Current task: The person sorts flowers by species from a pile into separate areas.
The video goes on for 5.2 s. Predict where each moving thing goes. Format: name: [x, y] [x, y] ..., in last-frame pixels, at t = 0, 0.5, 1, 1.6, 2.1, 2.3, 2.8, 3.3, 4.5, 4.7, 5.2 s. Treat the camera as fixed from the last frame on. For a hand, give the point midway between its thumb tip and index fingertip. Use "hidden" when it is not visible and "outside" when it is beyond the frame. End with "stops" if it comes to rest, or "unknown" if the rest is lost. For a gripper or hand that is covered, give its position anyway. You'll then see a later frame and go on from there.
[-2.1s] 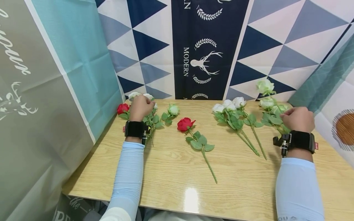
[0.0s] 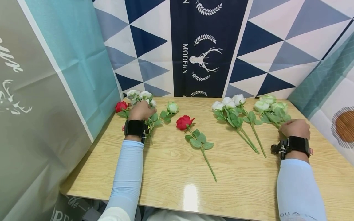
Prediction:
white flower spray with bud: [139, 99] [139, 99] [139, 99] [142, 104] [145, 97] [145, 93] [150, 82] [164, 71] [215, 82] [213, 88] [202, 92]
left hand: [158, 113] [156, 118] [157, 120] [155, 117] [151, 108] [150, 105] [153, 99] [163, 95] [198, 115] [200, 121] [202, 130]
right hand: [292, 129] [292, 128] [287, 125] [284, 120] [283, 120] [283, 120] [284, 117] [280, 107] [209, 101] [207, 105] [206, 112]

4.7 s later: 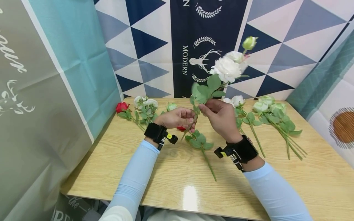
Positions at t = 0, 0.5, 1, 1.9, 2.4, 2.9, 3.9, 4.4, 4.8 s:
white flower spray with bud: [211, 88] [201, 90] [206, 88] [206, 80] [213, 78] [232, 76] [236, 109] [235, 112] [234, 112]
left hand: [200, 121] [202, 130] [203, 125] [205, 117] [203, 113] [182, 102] [158, 114] [155, 118] [151, 116]
right hand: [206, 106] [205, 112] [206, 110] [205, 111] [216, 106] [238, 102] [251, 120] [247, 123] [251, 114]

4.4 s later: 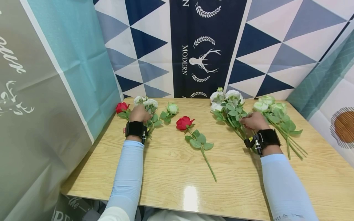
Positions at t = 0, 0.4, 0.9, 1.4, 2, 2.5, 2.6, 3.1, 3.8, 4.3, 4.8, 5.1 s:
red rose: [126, 115] [126, 115] [126, 115] [124, 113] [131, 106] [139, 89] [143, 85] [166, 87] [194, 102] [197, 105] [193, 112] [189, 120]
left hand: [155, 118] [151, 116] [144, 118] [143, 119] [145, 114] [152, 105] [154, 104] [175, 106] [195, 124] [198, 130] stops
right hand: [247, 123] [251, 114] [250, 111] [251, 109] [251, 106] [248, 99] [246, 98] [228, 98] [203, 109] [200, 114] [194, 122] [190, 122]

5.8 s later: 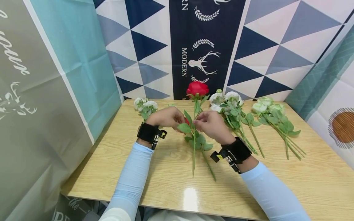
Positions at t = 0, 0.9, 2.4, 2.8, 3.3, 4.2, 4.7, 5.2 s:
red rose: [195, 122] [194, 135] stops
white flower spray with bud: [146, 112] [146, 112] [146, 112] [146, 108] [146, 92] [186, 86] [207, 91] [203, 94]
left hand: [188, 129] [160, 114] [152, 121] [151, 118] [151, 109] [191, 108] [208, 118] [195, 119]
right hand: [200, 123] [204, 136] [203, 127] [203, 126] [204, 123] [206, 105] [212, 102] [205, 110]

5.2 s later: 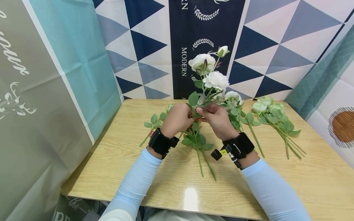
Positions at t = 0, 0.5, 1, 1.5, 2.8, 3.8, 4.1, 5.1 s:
white flower spray with bud: [204, 95] [201, 101] [202, 93] [229, 74] [235, 100] [233, 103] stops
left hand: [195, 119] [189, 120] [194, 117] [195, 107] [172, 100] [160, 113] [158, 117] [160, 126]
right hand: [205, 111] [198, 114] [200, 111] [232, 92] [247, 104] [246, 109] [246, 108] [223, 107]

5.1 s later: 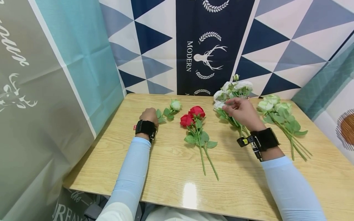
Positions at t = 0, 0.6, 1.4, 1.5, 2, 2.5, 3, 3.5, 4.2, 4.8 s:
pale green rose: [165, 117] [163, 111] [178, 99] [183, 99] [202, 113] [204, 120] [200, 124] [200, 105] [196, 96] [232, 69]
left hand: [163, 123] [164, 120] [184, 109] [187, 111] [200, 123] [198, 130] [197, 133] [201, 117] [202, 108] [196, 103]
right hand: [229, 106] [221, 110] [212, 113] [212, 112] [208, 111] [203, 118] [201, 121] [207, 112] [202, 121] [235, 99]

